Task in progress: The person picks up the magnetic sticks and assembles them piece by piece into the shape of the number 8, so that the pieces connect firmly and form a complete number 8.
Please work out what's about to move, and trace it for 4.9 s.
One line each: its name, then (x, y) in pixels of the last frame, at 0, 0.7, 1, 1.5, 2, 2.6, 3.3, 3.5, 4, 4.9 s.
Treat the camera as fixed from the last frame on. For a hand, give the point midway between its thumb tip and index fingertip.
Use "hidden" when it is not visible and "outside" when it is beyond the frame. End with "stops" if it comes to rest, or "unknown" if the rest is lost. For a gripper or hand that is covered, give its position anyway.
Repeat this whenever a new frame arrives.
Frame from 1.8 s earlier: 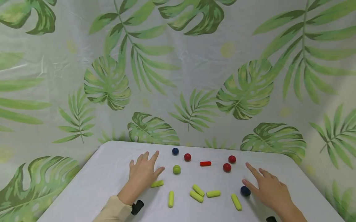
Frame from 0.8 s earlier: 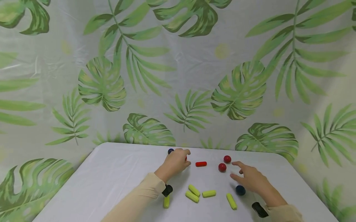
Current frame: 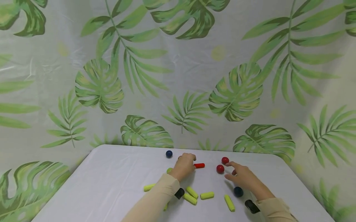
red magnetic ball: (220, 169) (220, 169) (220, 169) (220, 169) (220, 169) (220, 169) (219, 169) (218, 169) (215, 171) (212, 171)
left hand: (197, 163) (198, 164) (198, 166) (198, 166) (199, 167) (198, 167) (196, 168) (196, 168) (197, 169) (199, 170)
right hand: (227, 169) (225, 170) (225, 170) (224, 170) (223, 169) (222, 168) (221, 169) (220, 170) (216, 171) (213, 172)

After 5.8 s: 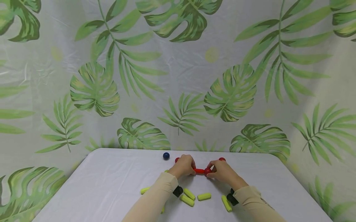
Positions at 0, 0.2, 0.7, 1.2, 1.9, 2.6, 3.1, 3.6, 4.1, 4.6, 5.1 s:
left hand: (197, 171) (198, 171) (197, 171) (196, 171) (189, 163) (181, 159) (181, 158) (182, 159) (182, 160) (182, 160) (184, 162)

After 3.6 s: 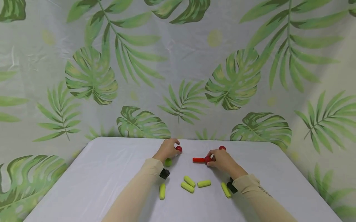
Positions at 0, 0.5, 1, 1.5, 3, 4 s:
red magnetic ball: (179, 149) (178, 150) (178, 149) (181, 152) (185, 156) (185, 156)
left hand: (182, 148) (182, 149) (183, 149) (185, 151) (189, 156) (189, 156)

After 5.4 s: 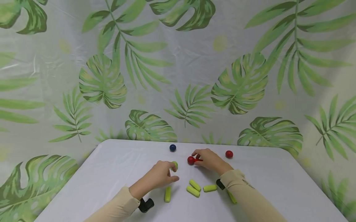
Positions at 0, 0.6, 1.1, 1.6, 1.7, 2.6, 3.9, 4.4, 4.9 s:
lime green magnetic stick: (167, 194) (167, 194) (169, 194) (169, 194) (169, 194) (180, 183) (192, 170) stops
left hand: (179, 175) (170, 192) (171, 194) (172, 193) (172, 194) (182, 183) (192, 170) stops

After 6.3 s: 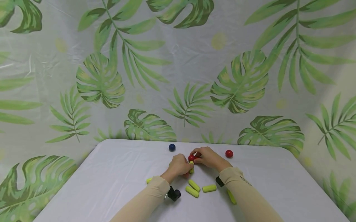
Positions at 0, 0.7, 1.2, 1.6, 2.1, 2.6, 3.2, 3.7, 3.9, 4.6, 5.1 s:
lime green magnetic ball: (173, 166) (173, 166) (173, 166) (173, 166) (173, 166) (173, 165) (173, 165) (175, 168) (177, 169) (184, 173) (186, 173)
left hand: (192, 166) (192, 165) (188, 157) (180, 158) (178, 161) (178, 163) (178, 165) (180, 168) (182, 169) (187, 172) (189, 173)

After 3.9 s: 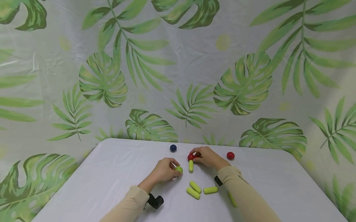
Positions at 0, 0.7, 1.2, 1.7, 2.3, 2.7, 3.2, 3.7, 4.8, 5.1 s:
lime green magnetic ball: (179, 170) (185, 174) (188, 174) stops
left hand: (183, 170) (188, 174) (191, 174) (192, 174) (192, 173) stops
right hand: (194, 158) (194, 157) (193, 157) (193, 157) (193, 157) (193, 157) (193, 157) (196, 153) (203, 177) (201, 182)

